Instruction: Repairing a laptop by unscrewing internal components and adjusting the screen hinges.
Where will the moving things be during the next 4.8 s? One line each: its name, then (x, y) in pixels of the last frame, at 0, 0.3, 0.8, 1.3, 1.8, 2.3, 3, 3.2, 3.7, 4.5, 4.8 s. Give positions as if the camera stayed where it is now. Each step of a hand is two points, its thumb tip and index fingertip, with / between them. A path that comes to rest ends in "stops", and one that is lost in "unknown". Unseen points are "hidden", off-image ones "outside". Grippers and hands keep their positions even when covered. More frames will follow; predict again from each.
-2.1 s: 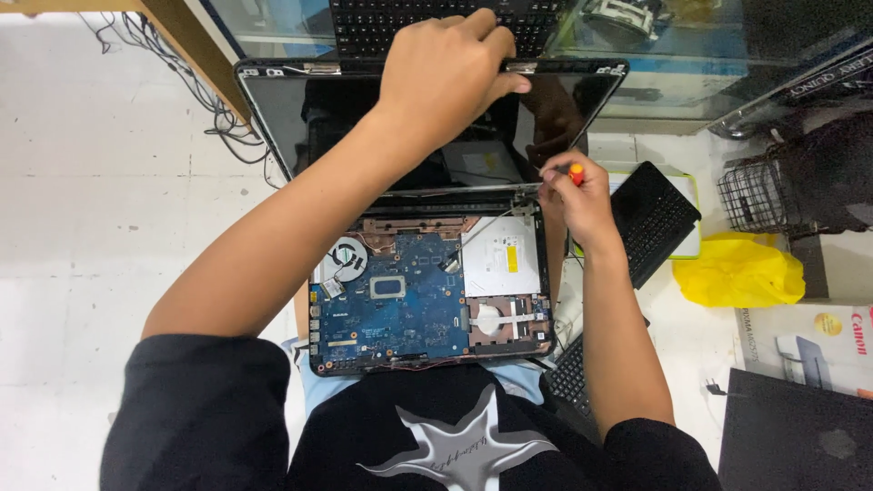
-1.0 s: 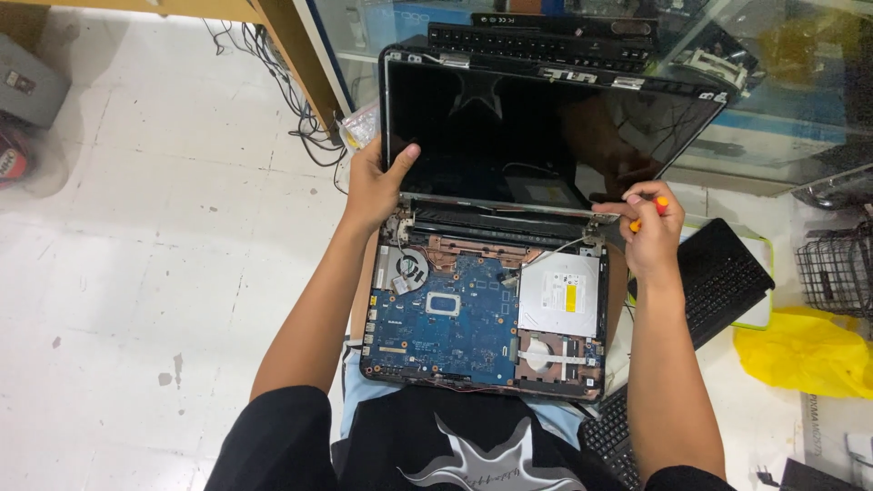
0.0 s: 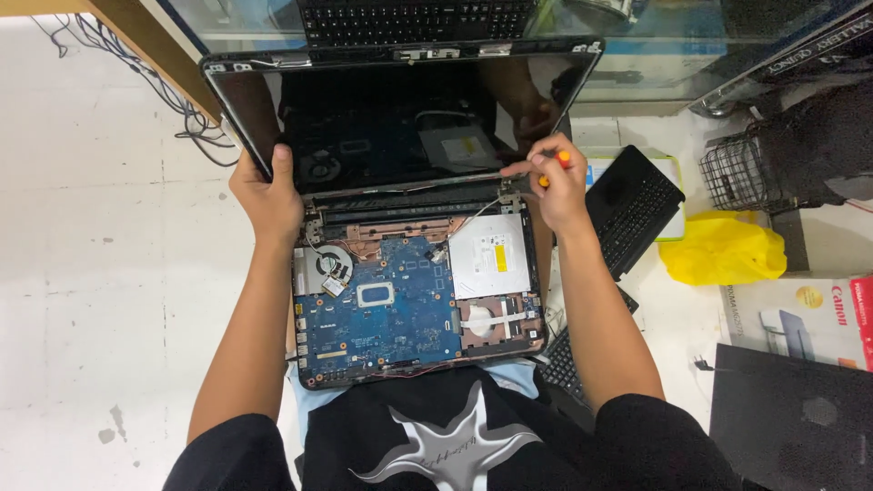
partly disassembled black laptop: (408, 218) (410, 217) (410, 221) (413, 228) (412, 226) (413, 224) (410, 217) (411, 221) (408, 219) (425, 220) (432, 221)
red and yellow screwdriver: (554, 168) (553, 173) (557, 168) (564, 192) (555, 183) (558, 193) (512, 241) (438, 273) (393, 291) (617, 175) (589, 170)
left hand: (283, 140)/(287, 159) (283, 140)/(288, 157) (275, 146)/(281, 150) (277, 162)/(281, 168) (285, 141)/(293, 161) (286, 135)/(292, 152) (287, 152)/(303, 184) (292, 164)/(309, 189) (289, 166)/(309, 188) (296, 149)/(310, 176) (287, 161)/(300, 191)
right hand: (535, 158)/(536, 161) (536, 162)/(536, 163) (538, 158)/(539, 160) (545, 183)/(543, 185) (538, 174)/(538, 175) (535, 189)/(535, 179) (497, 228)/(490, 224) (425, 265)/(415, 260) (380, 288)/(370, 285) (598, 163)/(602, 160) (583, 157)/(584, 151)

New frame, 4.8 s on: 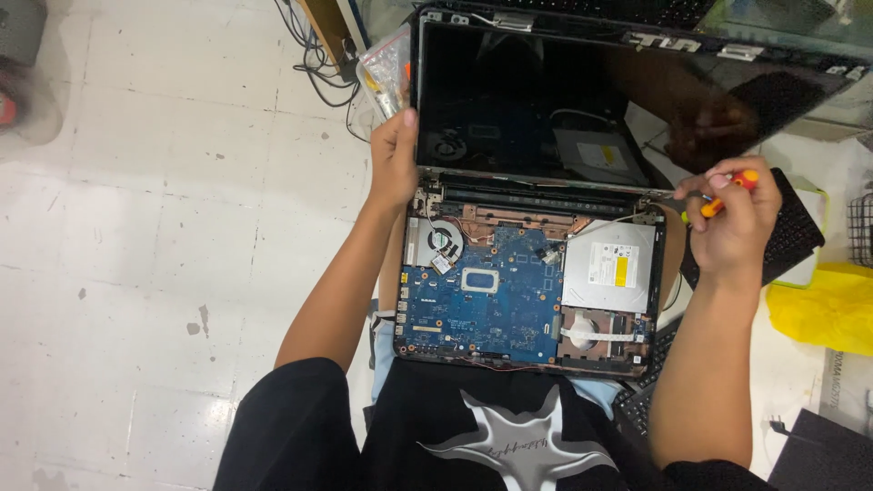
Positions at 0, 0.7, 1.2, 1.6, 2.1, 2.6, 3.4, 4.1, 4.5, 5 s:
red and yellow screwdriver: (723, 198) (722, 192) (720, 190) (717, 191) (716, 190) (709, 197) (454, 218) (451, 223) (457, 213) (478, 176)
left hand: (411, 118)/(412, 151) (424, 213)/(416, 176) (422, 207)/(416, 178) (421, 205)/(415, 171) (425, 207)/(426, 157) (423, 207)/(421, 158) stops
right hand: (719, 182)/(724, 176) (729, 176)/(732, 167) (728, 174)/(728, 165) (719, 170)/(721, 163) (715, 164)/(716, 163) (681, 175)/(691, 171) (442, 207)/(440, 203) (442, 208)/(439, 205) (448, 207)/(442, 197) (485, 176)/(487, 161)

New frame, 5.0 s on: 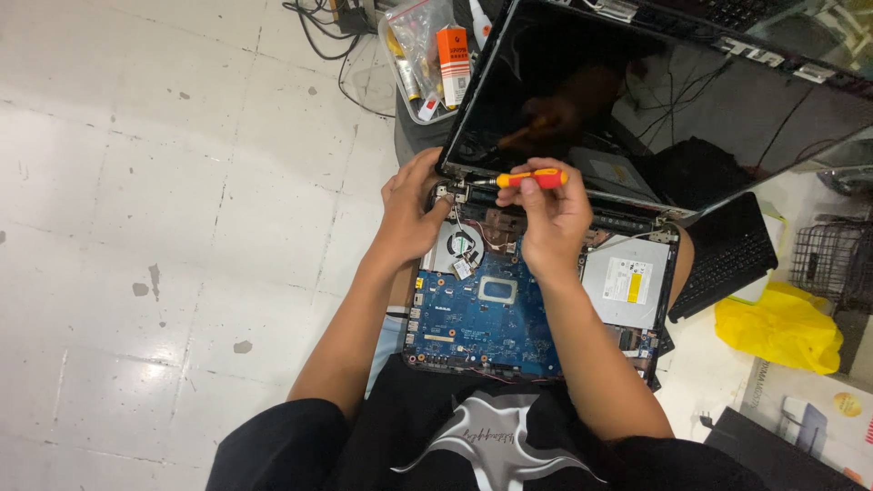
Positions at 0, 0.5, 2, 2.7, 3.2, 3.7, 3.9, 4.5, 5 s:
red and yellow screwdriver: (518, 179) (508, 185) (505, 188) (506, 187) (508, 186) (508, 186) (507, 186) (503, 191) (483, 179)
right hand: (528, 181)/(530, 163) (510, 184)/(516, 170) (501, 189)/(509, 176) (508, 186)/(514, 173) (509, 183)/(514, 173) (509, 182)/(515, 173) (508, 182)/(515, 173) (497, 191)/(508, 178) (470, 188)/(476, 147)

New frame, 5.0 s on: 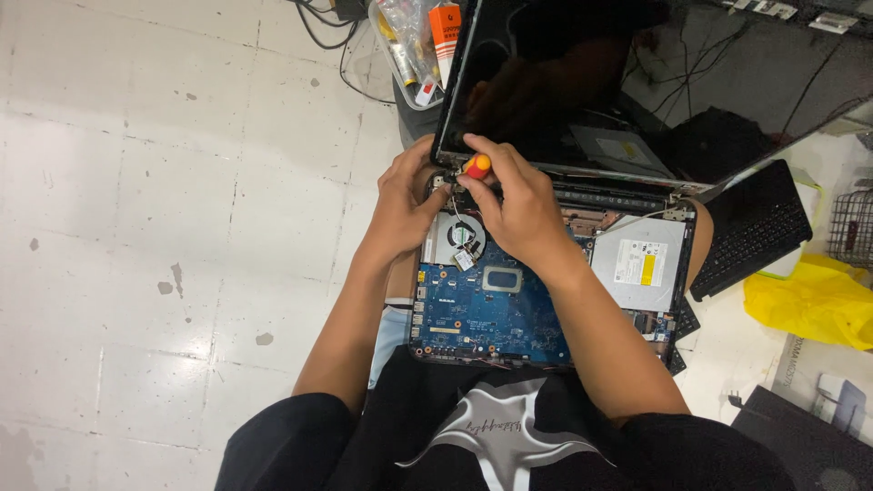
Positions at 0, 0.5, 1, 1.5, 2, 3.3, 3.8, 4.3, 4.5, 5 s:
partly disassembled black laptop: (563, 205) (564, 203) (588, 212) (529, 228) (477, 212) (441, 264) (438, 266) (435, 269) (490, 247) (613, 185)
red and yellow screwdriver: (476, 168) (497, 166) (656, 188) outside (811, 166) (764, 142) (803, 195) (745, 202) (735, 205) (835, 190)
left hand: (451, 192)/(444, 140) (452, 189)/(444, 139) (468, 200)/(458, 143) (438, 232)/(412, 198) (412, 215)/(392, 186) (363, 244)/(346, 218) unknown
right hand: (463, 178)/(467, 135) (495, 173)/(506, 131) (689, 190)/(712, 153) outside (802, 169)/(823, 162) (755, 142)/(765, 128) (784, 184)/(794, 175) (733, 197)/(738, 190) (726, 199)/(729, 195) (815, 172)/(823, 170)

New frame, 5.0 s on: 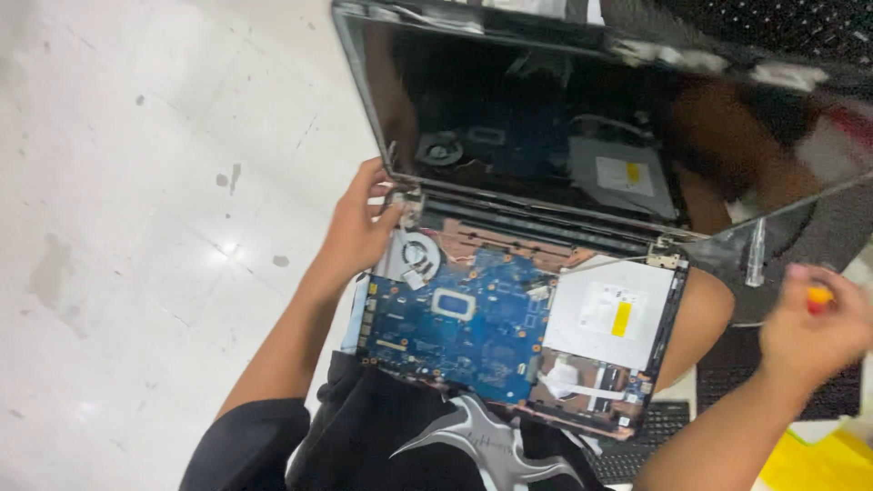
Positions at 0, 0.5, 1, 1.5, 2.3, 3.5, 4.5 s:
partly disassembled black laptop: (535, 235) (492, 224) (507, 213) (501, 210) (496, 200) (501, 200) (495, 206)
red and yellow screwdriver: (817, 297) (505, 295) (421, 260) (429, 272) (428, 273) (419, 261) (426, 262)
left hand: (399, 211)/(388, 160) (387, 208)/(382, 168) (406, 204)/(407, 162) (404, 189)/(412, 161) (405, 165)/(412, 150) (406, 185)/(414, 142) (405, 160)/(416, 143)
right hand: (798, 270)/(808, 271) (488, 262)/(486, 258) (404, 237)/(402, 228) (419, 247)/(419, 244) (426, 247)/(424, 245) (425, 236)/(423, 236) (430, 242)/(427, 237)

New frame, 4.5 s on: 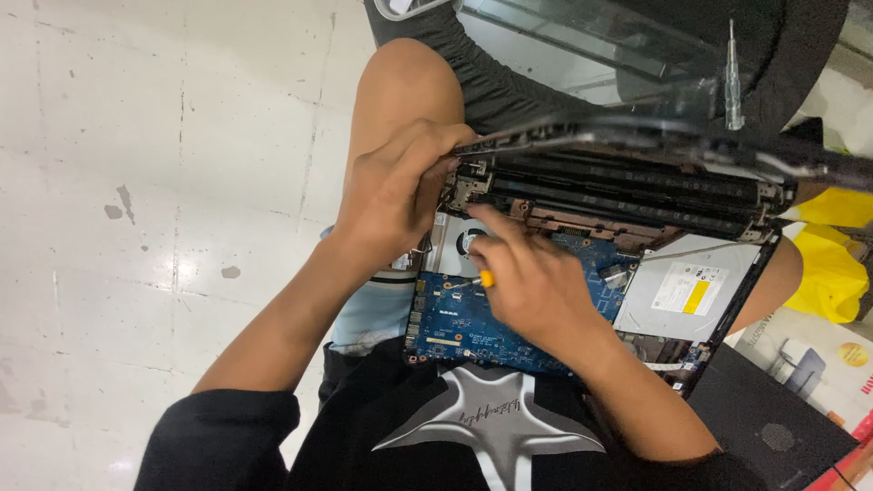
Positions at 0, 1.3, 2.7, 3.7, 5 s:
partly disassembled black laptop: (611, 225) (588, 213) (586, 210) (598, 203) (599, 210)
red and yellow screwdriver: (486, 278) (493, 262) (508, 243) (570, 234) (550, 246)
left hand: (454, 153)/(477, 131) (447, 158)/(474, 133) (449, 200)/(462, 128) (449, 193)/(462, 124) (453, 190)/(464, 126)
right hand: (484, 250)/(481, 245) (470, 222)/(482, 227) (477, 220)/(506, 221) (522, 214)/(566, 207) (508, 220)/(547, 216)

